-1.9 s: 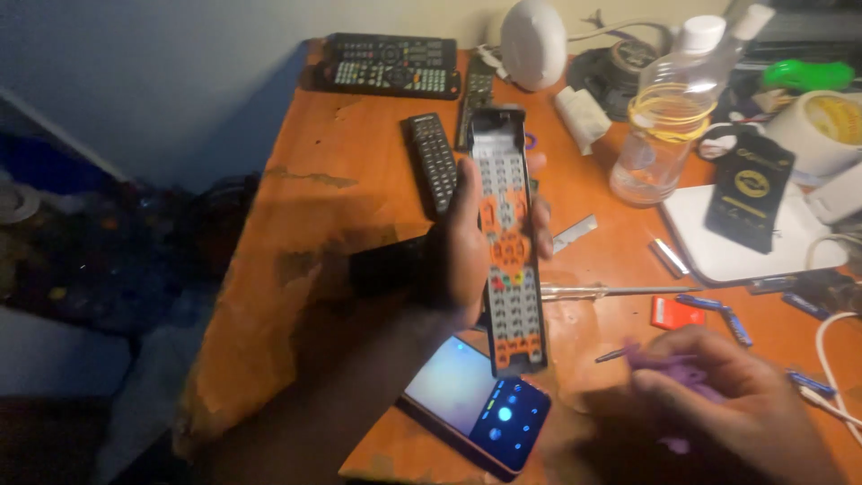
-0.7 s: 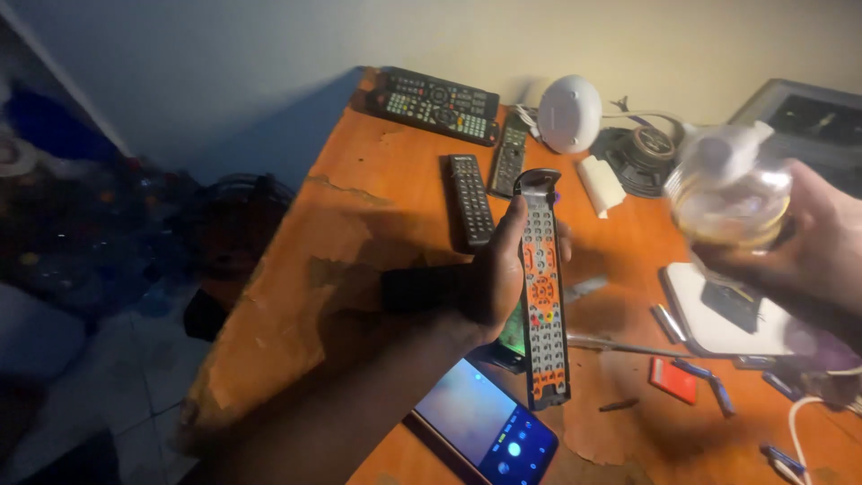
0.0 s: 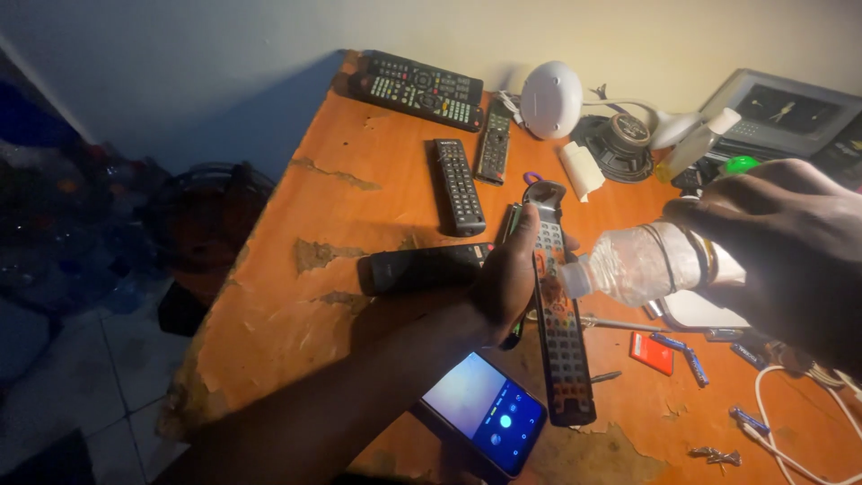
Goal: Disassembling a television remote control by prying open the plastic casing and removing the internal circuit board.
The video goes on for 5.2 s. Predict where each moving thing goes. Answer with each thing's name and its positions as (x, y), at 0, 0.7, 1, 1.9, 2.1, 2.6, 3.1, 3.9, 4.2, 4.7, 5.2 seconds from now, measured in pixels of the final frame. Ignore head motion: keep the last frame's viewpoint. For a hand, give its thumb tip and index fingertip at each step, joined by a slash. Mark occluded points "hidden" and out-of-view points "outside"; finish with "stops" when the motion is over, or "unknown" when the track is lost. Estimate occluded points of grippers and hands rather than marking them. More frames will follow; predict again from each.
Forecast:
remote front casing with grey and orange keypad: (559, 304) (556, 305) (558, 302) (547, 296) (547, 297) (534, 251) (539, 250) (531, 268) (527, 269) (536, 255) (520, 263)
clear plastic bottle with yellow bands: (649, 261) (654, 240) (655, 264) (651, 190) stops
purple cloth: hidden hidden hidden (690, 306) (709, 328) (545, 261) (550, 275) (535, 288) (532, 285) (525, 287) (519, 290)
left hand: (523, 206)/(575, 247) (526, 207)/(581, 248) (526, 205)/(579, 252) (519, 201)/(571, 246) (520, 203)/(573, 248) (507, 211)/(562, 253) (517, 209)/(567, 245) (515, 196)/(562, 237) (506, 199)/(552, 238) (520, 201)/(563, 241) (505, 193)/(550, 233)
right hand: (696, 290)/(670, 219) (690, 266)/(669, 196) (682, 294)/(670, 222) (640, 241)/(674, 215) (683, 263)/(694, 239) (537, 291)/(541, 273) (540, 292)/(553, 309) (523, 296)/(529, 318) (525, 300)/(530, 309) (529, 282)/(543, 292) (512, 302)/(521, 304)

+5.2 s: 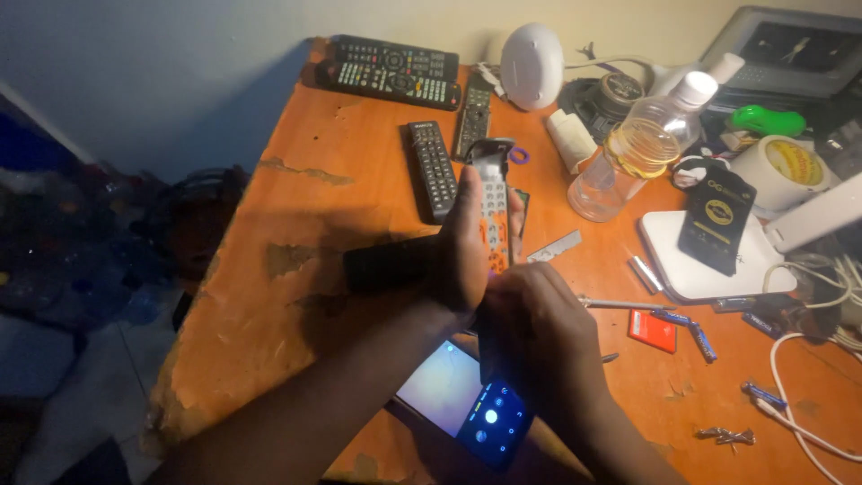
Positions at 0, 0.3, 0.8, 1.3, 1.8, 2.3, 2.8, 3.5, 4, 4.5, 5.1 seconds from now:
remote front casing with grey and orange keypad: (496, 245) (496, 239) (495, 238) (503, 221) (496, 257) (522, 233) (526, 228) (510, 334) (500, 256) (508, 234) (508, 245)
left hand: (472, 172)/(527, 210) (466, 172)/(516, 200) (470, 185)/(517, 206) (489, 183)/(538, 204) (464, 172)/(526, 187) (506, 185)/(537, 189) (543, 178)/(552, 172) (507, 177)/(562, 232) (470, 162)/(530, 213) (487, 171)/(541, 218) (489, 172)/(536, 222)
right hand: (488, 289)/(497, 290) (499, 284)/(498, 296) (503, 266)/(518, 284) (517, 241)/(527, 243) (493, 324)/(496, 321) (508, 260)/(518, 264) (510, 252)/(522, 251) (523, 212)/(542, 220) (489, 318)/(494, 321) (505, 266)/(522, 273) (502, 272)/(510, 271)

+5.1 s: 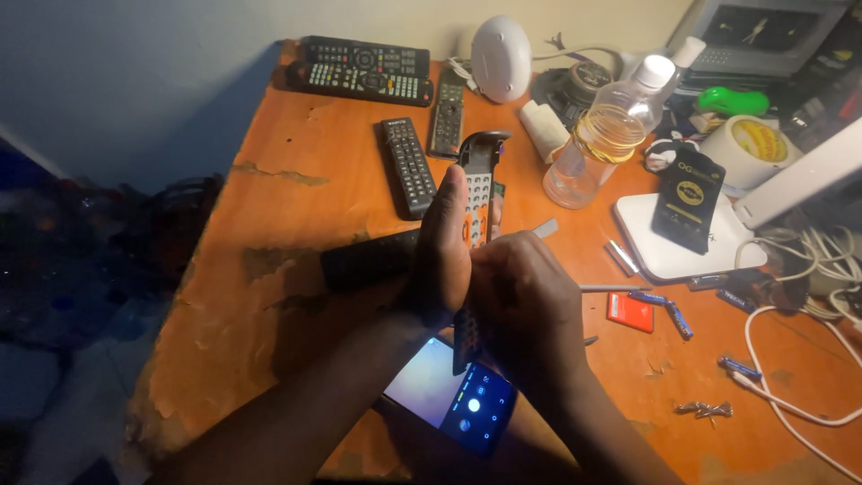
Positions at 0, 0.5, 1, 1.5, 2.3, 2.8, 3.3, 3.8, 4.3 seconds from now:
remote front casing with grey and orange keypad: (475, 232) (476, 227) (473, 223) (477, 249) (478, 249) (457, 236) (450, 226) (445, 221) (444, 221)
purple cloth: hidden hidden hidden (578, 307) (526, 346) hidden hidden hidden hidden
left hand: (452, 160)/(502, 208) (448, 158)/(502, 207) (441, 156)/(502, 205) (438, 157)/(501, 173) (435, 161)/(495, 202) (413, 153)/(485, 201) (406, 150)/(475, 160) (395, 146)/(461, 132) (389, 141)/(461, 123)
right hand: (472, 259)/(479, 258) (476, 249)/(477, 248) (474, 254)/(475, 248) (568, 256)/(573, 257) (500, 279)/(494, 272) (462, 348)/(462, 346) (461, 324)/(462, 342) (478, 322)/(469, 333) (501, 330)/(482, 334)

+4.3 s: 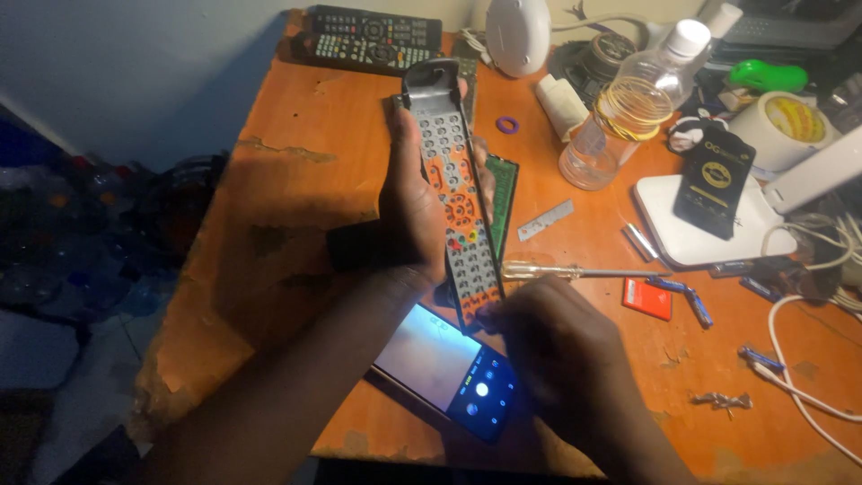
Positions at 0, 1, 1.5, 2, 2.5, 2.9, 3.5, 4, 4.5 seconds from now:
remote front casing with grey and orange keypad: (455, 201) (479, 220) (487, 219) (498, 220) (497, 217) (495, 213) (488, 211) (491, 229) (496, 231)
purple cloth: hidden (519, 274) (501, 251) (516, 251) (509, 319) (505, 317) (493, 318) (543, 241) (539, 261)
left hand: (398, 113)/(476, 94) (435, 123)/(503, 137) (446, 137)/(517, 125) (466, 151)/(522, 155) (463, 153)/(509, 151) (463, 159)/(488, 140) (452, 144)/(508, 127) (444, 139)/(517, 136) (448, 143)/(523, 127)
right hand: (512, 317)/(492, 321) (515, 268)/(522, 252) (486, 276)/(500, 239) (503, 241)/(509, 240) (501, 245)/(501, 242) (502, 247)/(503, 242) (498, 242)/(491, 242) (520, 227)/(525, 228) (531, 255)/(537, 233)

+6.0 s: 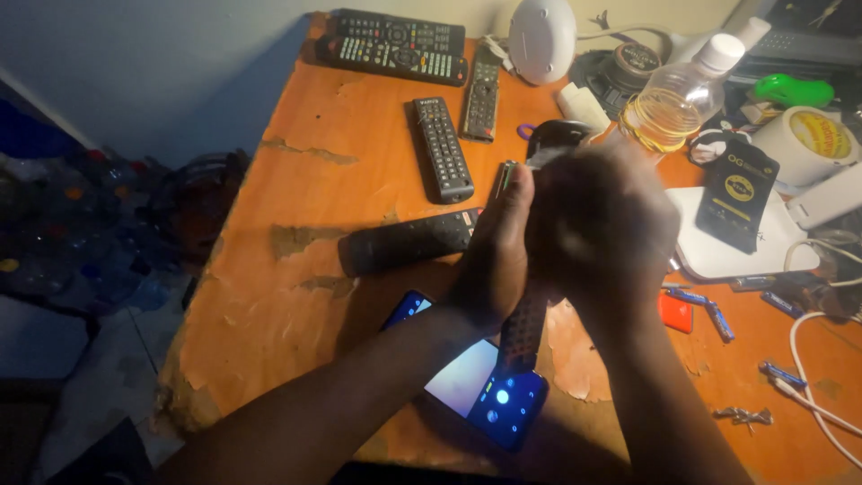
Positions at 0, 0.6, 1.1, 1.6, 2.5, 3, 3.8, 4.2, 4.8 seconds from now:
remote front casing with grey and orange keypad: (527, 307) (507, 239) (455, 173) (454, 193) (368, 218) stops
purple cloth: hidden hidden (724, 283) (716, 258) stops
remote back casing with green circuit board: (505, 182) (505, 182) (505, 182) (505, 182) (505, 182) (518, 229) (539, 190) (560, 184) (583, 198)
small dark rod tool: hidden hidden (610, 342) (610, 342) (608, 341) (611, 322) (621, 298) (577, 209) (575, 248)
left hand: (510, 170)/(554, 155) (468, 149)/(540, 144) (440, 104)/(451, 86) (455, 124)/(461, 122) (423, 179)/(386, 147) (524, 254)/(485, 175) (539, 227)/(530, 179) (558, 194)/(553, 196) (541, 193)/(568, 240)
right hand: (542, 185)/(561, 203) (507, 325)/(502, 325) (668, 283)/(682, 235) (614, 245)/(601, 214) (624, 331)/(620, 350) (619, 328)/(610, 341) (633, 318)/(625, 299) (583, 231)/(584, 227) (590, 264)/(587, 263)

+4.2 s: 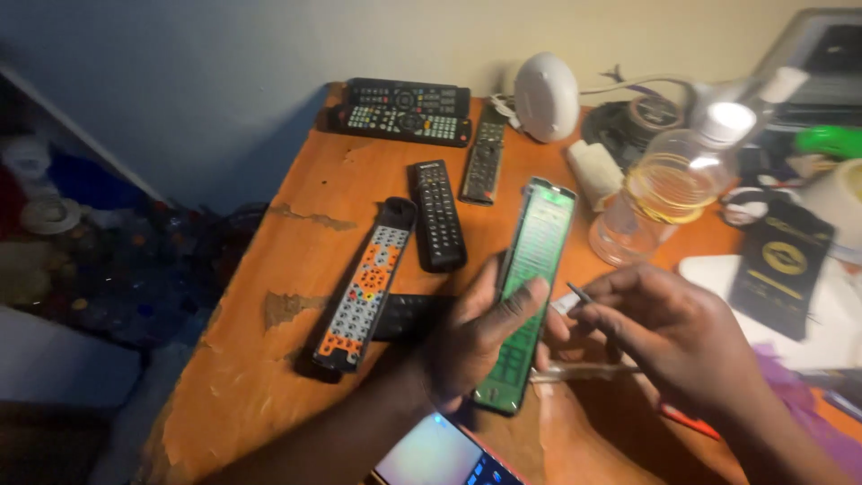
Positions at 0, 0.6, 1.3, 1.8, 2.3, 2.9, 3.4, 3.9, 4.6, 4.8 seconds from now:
remote back casing with green circuit board: (527, 294) (553, 313) (553, 323) stops
small dark rod tool: (580, 294) (575, 341) (568, 342) (568, 340) (565, 350) (570, 348) (568, 350) (572, 342) stops
left hand: (543, 289)/(545, 285) (529, 284)/(565, 333) (537, 293)/(560, 335) (538, 293)/(563, 334) stops
right hand: (588, 319)/(591, 313) (592, 362)/(590, 359) (579, 365)/(582, 370) (579, 364)/(582, 369) (579, 366)/(580, 374) (581, 367)/(588, 373) (579, 370)/(594, 377) (580, 367)/(590, 375) (584, 362)/(581, 361) (587, 359)/(582, 357)

